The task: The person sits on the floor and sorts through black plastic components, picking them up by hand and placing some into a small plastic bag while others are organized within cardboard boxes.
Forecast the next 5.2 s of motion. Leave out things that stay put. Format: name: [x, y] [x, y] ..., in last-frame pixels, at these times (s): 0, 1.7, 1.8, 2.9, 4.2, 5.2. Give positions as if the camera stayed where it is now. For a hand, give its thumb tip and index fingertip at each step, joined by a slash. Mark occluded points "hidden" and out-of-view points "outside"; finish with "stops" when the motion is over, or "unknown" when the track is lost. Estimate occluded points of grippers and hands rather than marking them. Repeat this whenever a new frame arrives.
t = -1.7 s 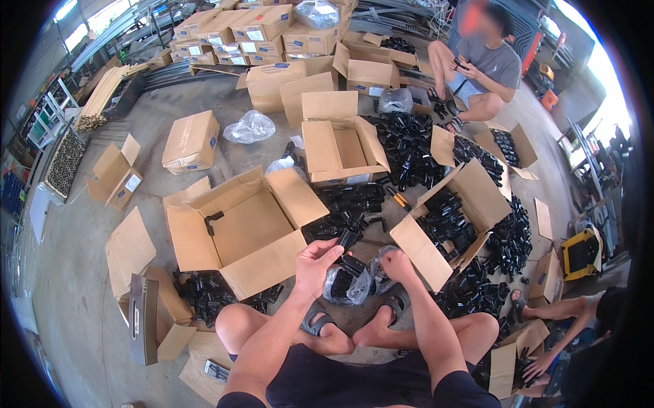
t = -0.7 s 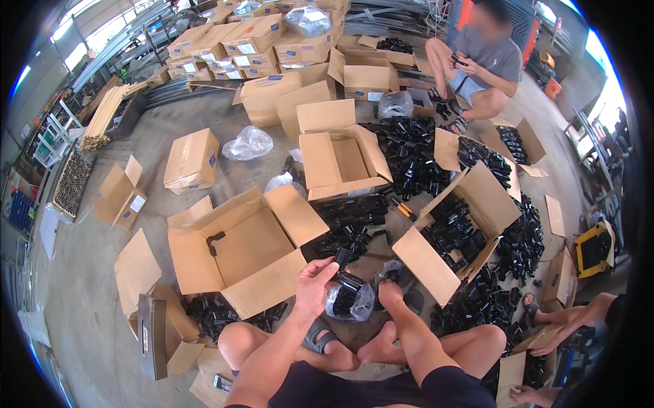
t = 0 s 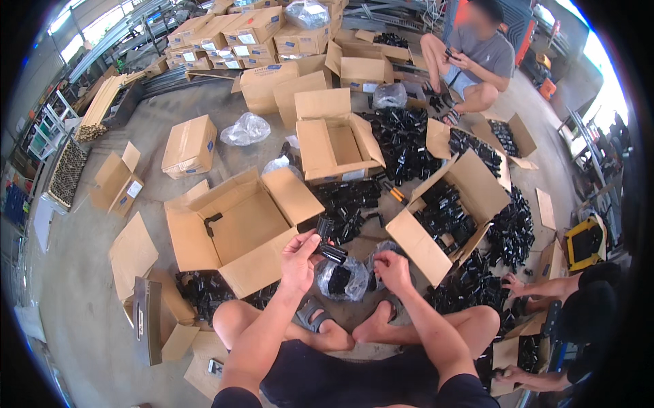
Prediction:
black elbow pipe connector: [326, 242] [366, 287] [367, 286] [371, 286] [379, 285] [385, 288]
left hand: [315, 238]/[317, 234] [360, 300]/[354, 289] [360, 300]/[354, 289] [366, 299]/[360, 288] [371, 300]/[365, 288] [376, 301]/[370, 290]
right hand: [378, 262]/[377, 258] [377, 298]/[376, 295] [378, 299]/[377, 296] [382, 296]/[381, 292] [391, 297]/[391, 293] [395, 299]/[396, 295]

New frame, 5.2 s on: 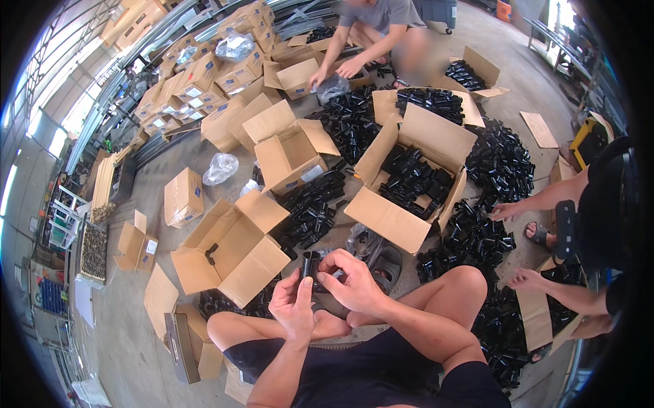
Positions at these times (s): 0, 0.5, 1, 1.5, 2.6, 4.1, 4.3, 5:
black elbow pipe connector: [311, 267] [311, 288] [319, 288] [323, 285] [322, 279] [289, 262] [288, 262] [297, 260]
left hand: [307, 280]/[299, 271] [299, 277]/[302, 276] [312, 305]/[306, 283] [319, 299]/[315, 282] [319, 285]/[322, 277] [293, 266]/[283, 259] [294, 266]/[281, 260] [301, 264]/[291, 258]
right hand: [321, 275]/[323, 271] [333, 312]/[311, 297] [318, 299]/[314, 281] [320, 292]/[318, 278] [322, 279]/[321, 270] [327, 275]/[333, 273] [325, 277]/[333, 274] [327, 283]/[328, 279]

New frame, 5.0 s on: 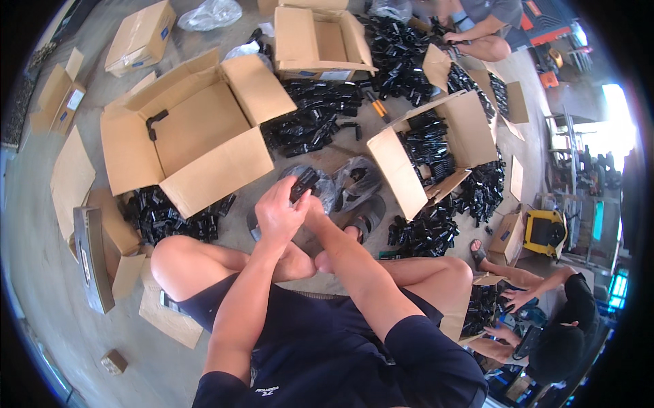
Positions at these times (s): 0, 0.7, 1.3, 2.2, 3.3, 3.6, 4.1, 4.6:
black elbow pipe connector: [302, 185] [307, 189] [316, 196] [326, 192] [336, 203] [315, 195] [307, 196] [307, 195]
small dark bolt: hidden [344, 192] [329, 204] hidden hidden hidden hidden hidden
left hand: [306, 191]/[295, 179] [310, 196]/[299, 184] [317, 203]/[308, 188] [326, 204]/[318, 190] [331, 211]/[331, 195] [305, 192]/[306, 181] [297, 193]/[297, 186] [298, 192]/[297, 186]
right hand: [291, 206]/[290, 201] [348, 198]/[347, 192] [338, 210]/[339, 204] [335, 197]/[339, 176] [338, 203]/[339, 193] [353, 166]/[349, 165] [343, 190]/[344, 190] [341, 190]/[342, 183]

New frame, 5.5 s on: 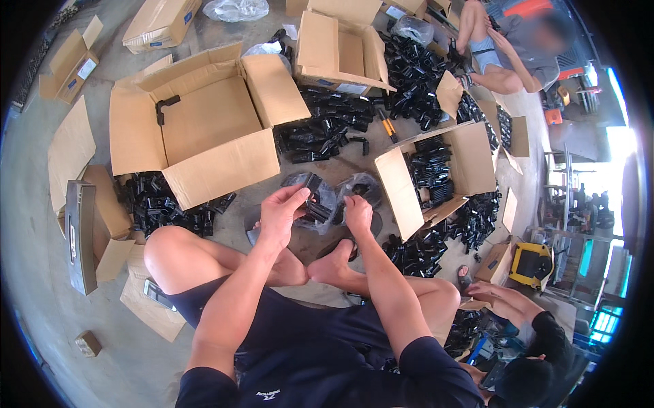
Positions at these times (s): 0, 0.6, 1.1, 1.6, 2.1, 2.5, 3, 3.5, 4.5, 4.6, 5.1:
black elbow pipe connector: [312, 199] [318, 199] [319, 200] [315, 194] [312, 207] [334, 194] [328, 215] [320, 205] stops
left hand: [305, 191]/[306, 187] [309, 192]/[314, 186] [310, 192]/[313, 185] [309, 198]/[306, 185] [311, 198]/[308, 185] [326, 200]/[323, 187] [331, 202]/[330, 191] [319, 209]/[317, 195] [316, 205]/[312, 201] stops
right hand: [348, 199]/[350, 201] [355, 195]/[354, 187] [340, 203]/[339, 197] [322, 197]/[321, 195] [322, 198]/[323, 191] [347, 195]/[343, 185] [332, 209]/[328, 201] [328, 210]/[323, 205] [322, 207]/[323, 203] [323, 207]/[322, 203] [328, 210]/[327, 209]

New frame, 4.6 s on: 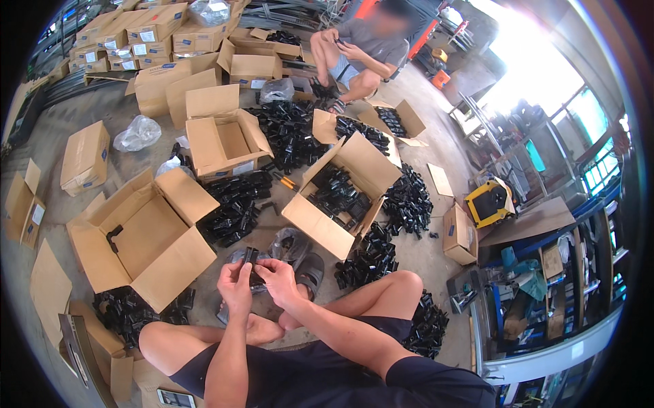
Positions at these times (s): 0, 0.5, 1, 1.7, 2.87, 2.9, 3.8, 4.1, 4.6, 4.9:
right hand: [256, 266]/[256, 264] [260, 266]/[261, 266] [261, 266]/[262, 267] [259, 265]/[258, 265] [262, 264]/[264, 264] [262, 264]/[264, 265] [262, 267]/[264, 267] [265, 266]/[268, 268] [268, 266]/[270, 264] [269, 264]/[273, 262]

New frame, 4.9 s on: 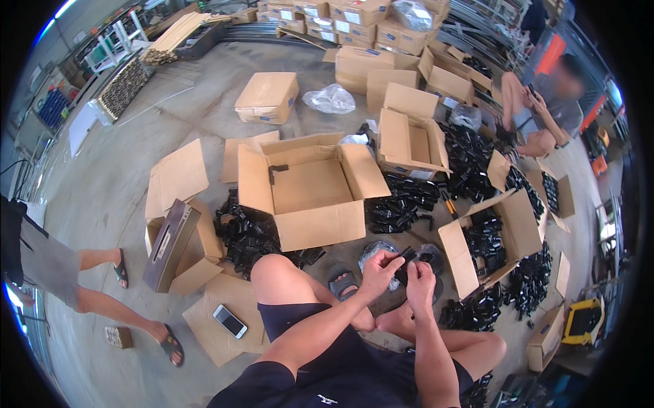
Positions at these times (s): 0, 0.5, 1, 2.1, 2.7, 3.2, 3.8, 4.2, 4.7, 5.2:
black elbow pipe connector: [405, 262] [405, 261] [405, 264] [399, 262] [400, 262] [400, 263] [404, 264] [402, 265] [395, 258] [410, 276]
left hand: [401, 259]/[400, 256] [402, 260]/[401, 257] [400, 262]/[399, 259] [394, 260]/[393, 259] [394, 261]/[393, 261] [395, 262]/[393, 261] [399, 262]/[397, 260] [397, 262]/[396, 260] [388, 251]/[389, 251] [393, 263]/[390, 258]
right hand: [410, 266]/[413, 266] [410, 266]/[412, 267] [406, 269]/[408, 268] [403, 268]/[406, 268] [401, 267]/[398, 270] [400, 271]/[401, 270] [406, 269]/[410, 268] [404, 271]/[406, 271] [410, 271]/[412, 266] [416, 283]/[420, 280]

